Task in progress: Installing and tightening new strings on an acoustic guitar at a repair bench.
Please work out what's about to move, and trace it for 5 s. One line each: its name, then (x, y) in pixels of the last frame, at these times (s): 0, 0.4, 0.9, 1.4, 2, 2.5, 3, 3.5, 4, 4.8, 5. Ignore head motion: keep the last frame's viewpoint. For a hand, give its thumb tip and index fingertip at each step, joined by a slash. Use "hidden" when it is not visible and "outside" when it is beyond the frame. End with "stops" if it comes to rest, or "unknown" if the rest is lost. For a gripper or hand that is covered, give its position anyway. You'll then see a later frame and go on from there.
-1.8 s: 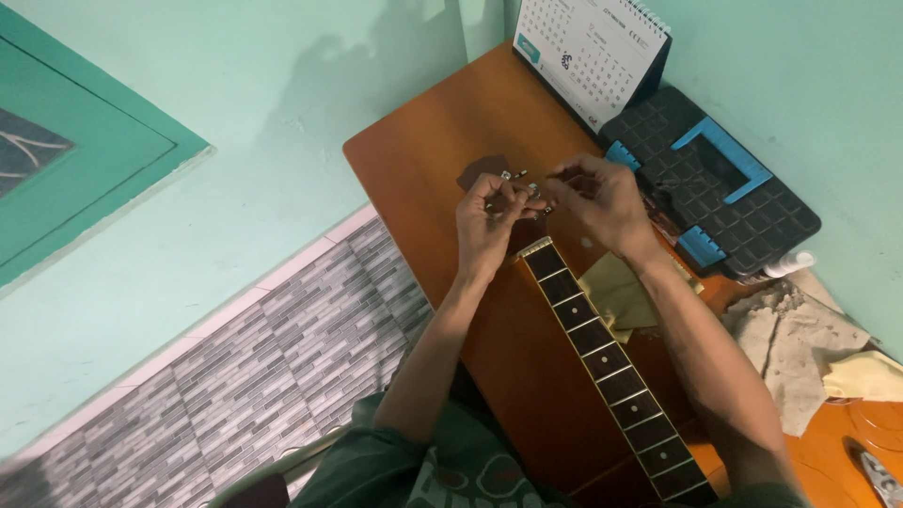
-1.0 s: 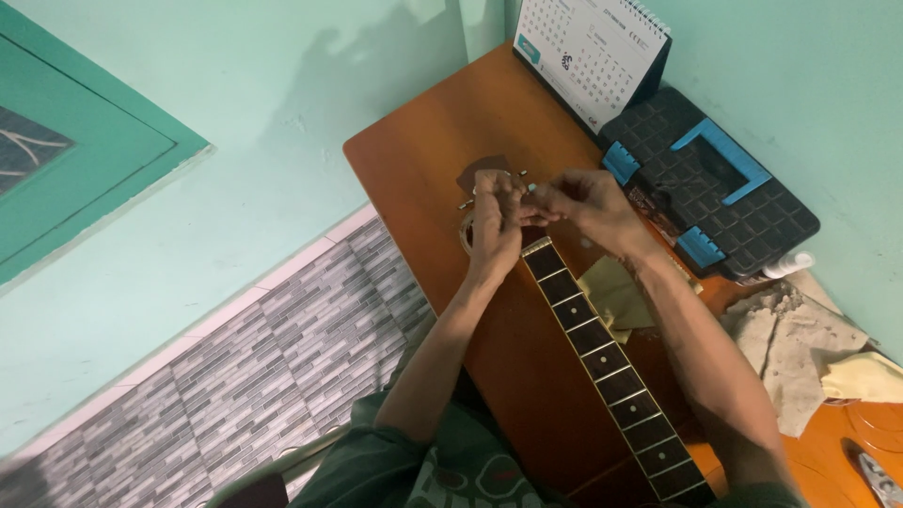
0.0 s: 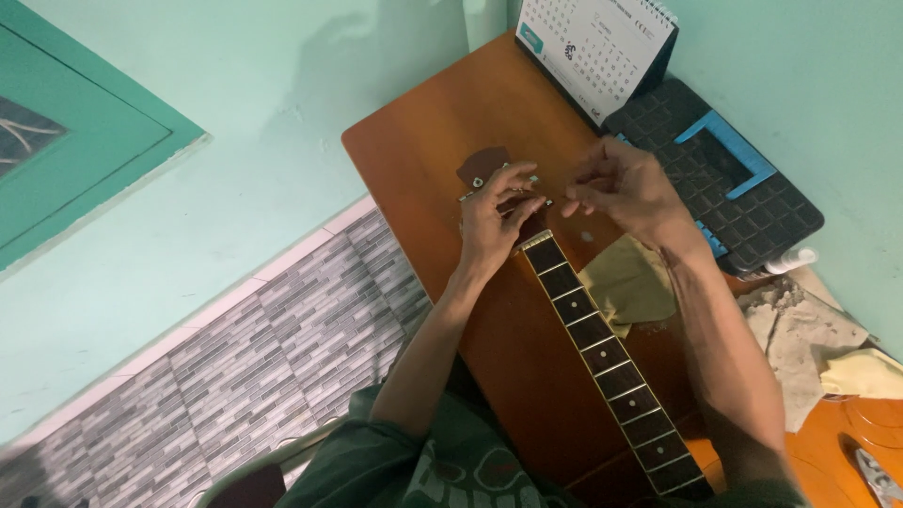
thin steel guitar string: (560, 196) (551, 186) (546, 183) (545, 186) (542, 182) (533, 188) (539, 182) (546, 183) (554, 189) (564, 252) hidden
left hand: (536, 198)/(533, 162) (534, 193)/(529, 168) (532, 195)/(527, 160) (536, 202)/(541, 168) (519, 186)/(528, 166) (525, 175)/(523, 158) (530, 185)/(527, 166) (528, 181)/(531, 168) (519, 181)/(524, 170) (503, 209)/(491, 169) (533, 246)/(539, 241)
right hand: (563, 193)/(567, 181) (566, 194)/(550, 186) (554, 199)/(542, 194) (544, 188)/(546, 161) (542, 188)/(546, 185) (522, 199)/(532, 174) (556, 174)/(538, 180) (570, 166)/(562, 197) (575, 177)/(558, 193) (561, 257)/(561, 244) (575, 222)/(575, 206)

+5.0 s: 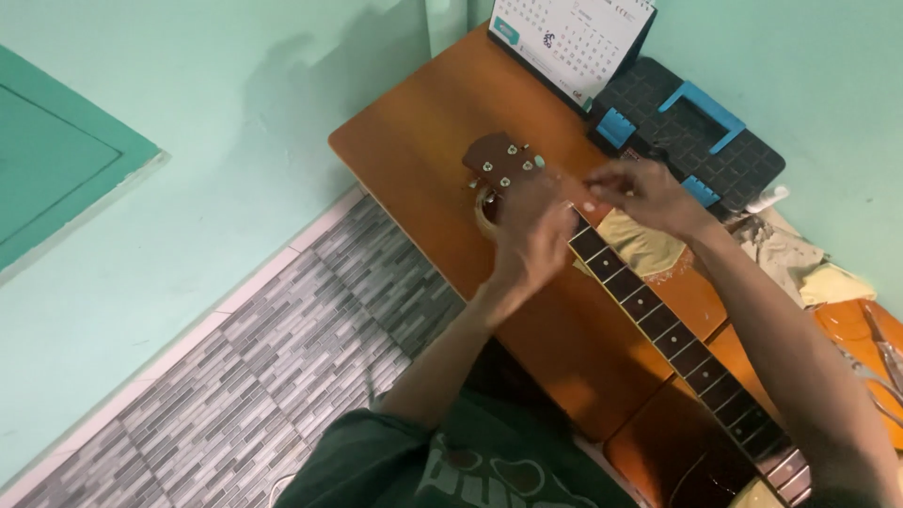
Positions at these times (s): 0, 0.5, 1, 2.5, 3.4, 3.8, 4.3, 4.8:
thin steel guitar string: hidden hidden (570, 205) (566, 191) (563, 196) (560, 195) stops
left hand: (572, 213)/(575, 208) (610, 266)/(609, 250) (616, 258)/(613, 249) (592, 243)/(583, 176) (610, 287)/(591, 233) (611, 273)/(582, 251) (618, 265)/(582, 252) (619, 267)/(581, 255)
right hand: (591, 191)/(586, 178) (559, 173)/(557, 176) (562, 173)/(551, 165) (558, 186)/(549, 172) (552, 179)/(546, 169) (552, 181)/(554, 191) (554, 190)/(548, 172) (553, 176)/(554, 190)

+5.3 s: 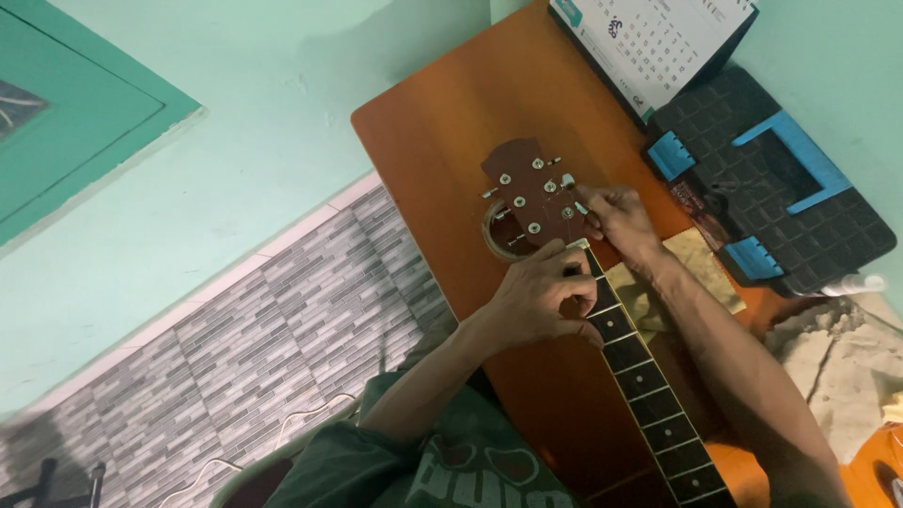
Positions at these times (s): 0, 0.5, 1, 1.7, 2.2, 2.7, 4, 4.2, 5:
chrome tuning key: (581, 209) (582, 207) (581, 204) (580, 208) (580, 207) (583, 209) (555, 240) stops
thin steel guitar string: (563, 234) (559, 234) (552, 228) (550, 227) (551, 227) (547, 223) (557, 245) (624, 231) outside
left hand: (613, 341)/(577, 311) (611, 341)/(568, 308) (604, 330)/(554, 303) (590, 294)/(542, 288) (593, 304)/(537, 290) (561, 292)/(513, 281) (573, 261)/(569, 245) (620, 181)/(605, 177) (571, 251)/(617, 262)
right hand: (580, 196)/(588, 220) (579, 194)/(586, 229) (579, 207)/(579, 212) (582, 195)/(586, 224) (583, 197)/(587, 223) (582, 200)/(582, 224) (598, 179)/(596, 221) (715, 214)/(693, 238) (683, 496)/(732, 459)

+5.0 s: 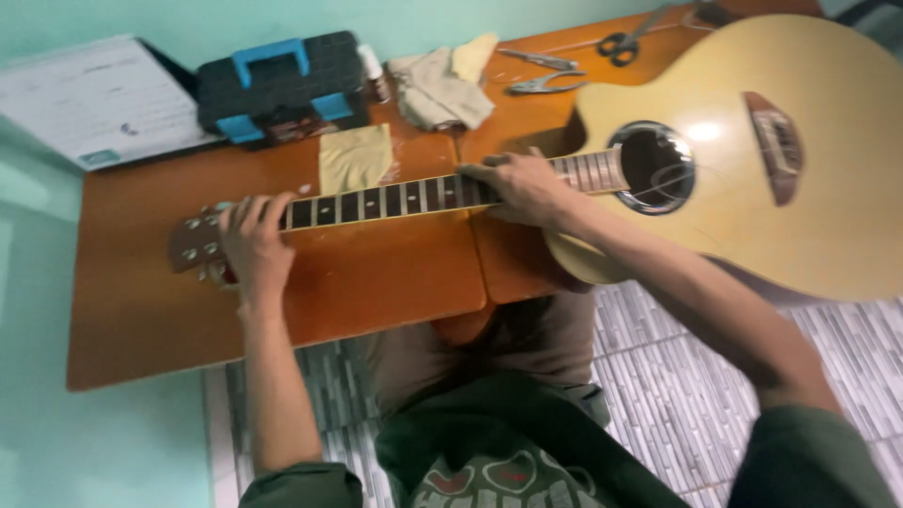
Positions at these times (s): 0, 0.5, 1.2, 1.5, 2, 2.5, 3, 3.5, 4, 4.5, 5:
thin steel guitar string: (677, 176) (677, 176) (677, 176) (654, 171) (628, 164) (567, 117) (504, 149) (505, 125) (588, 106) stops
thin steel guitar string: (680, 193) (680, 193) (680, 193) (680, 193) (655, 185) (570, 122) (512, 154) (512, 133) (592, 123) (600, 113) (600, 113)
left hand: (282, 230)/(291, 197) (233, 241)/(239, 211) (341, 251)/(339, 214) (602, 224)/(590, 162) (729, 228)/(682, 94) (472, 109)/(526, 109) (395, 167)/(430, 151) (354, 75)/(347, 83) (416, 123)/(416, 107) (586, 161)/(624, 156) (546, 168)/(559, 156)
right hand: (488, 215)/(462, 172) (452, 192)/(406, 168) (629, 240)/(586, 161) (753, 149)/(737, 115) (690, 175)/(668, 118) (656, 117)/(658, 118) (618, 206)/(623, 131) (644, 171)/(642, 115) (716, 167)/(715, 150) (700, 158)/(706, 149) (564, 62)/(562, 45)

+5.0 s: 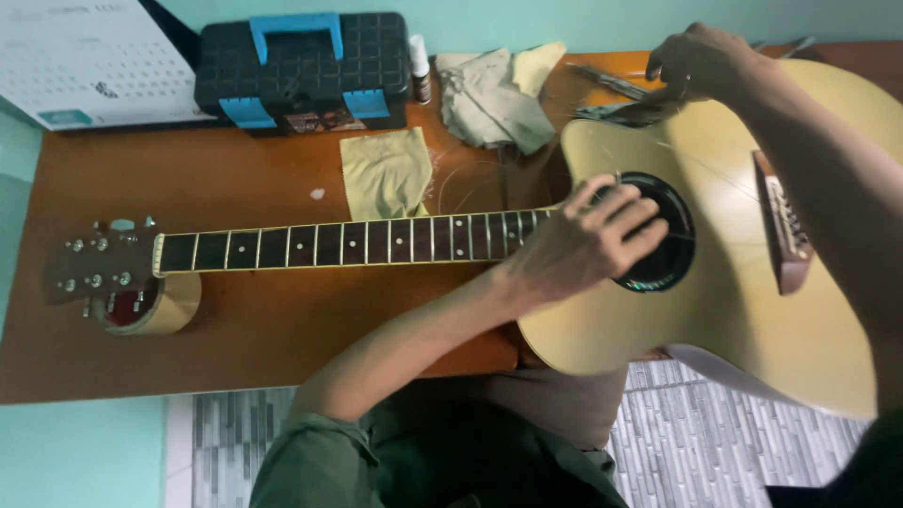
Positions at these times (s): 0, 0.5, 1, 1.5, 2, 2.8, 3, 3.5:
metal screwdriver with blue-grey cap: (612, 82) (626, 78) (675, 28) outside (856, 225) (827, 215) stops
left hand: (639, 230)/(664, 223) (639, 227)/(663, 229) (649, 245)/(665, 238) (670, 242)/(692, 224) (873, 258)/(832, 252) (867, 243)/(855, 231) (877, 247)/(856, 243) (879, 252)/(859, 242)
right hand: (653, 99)/(652, 78) (648, 83)/(637, 64) (756, 62)/(739, 50) outside (884, 250)/outside (818, 246)/(826, 237) stops

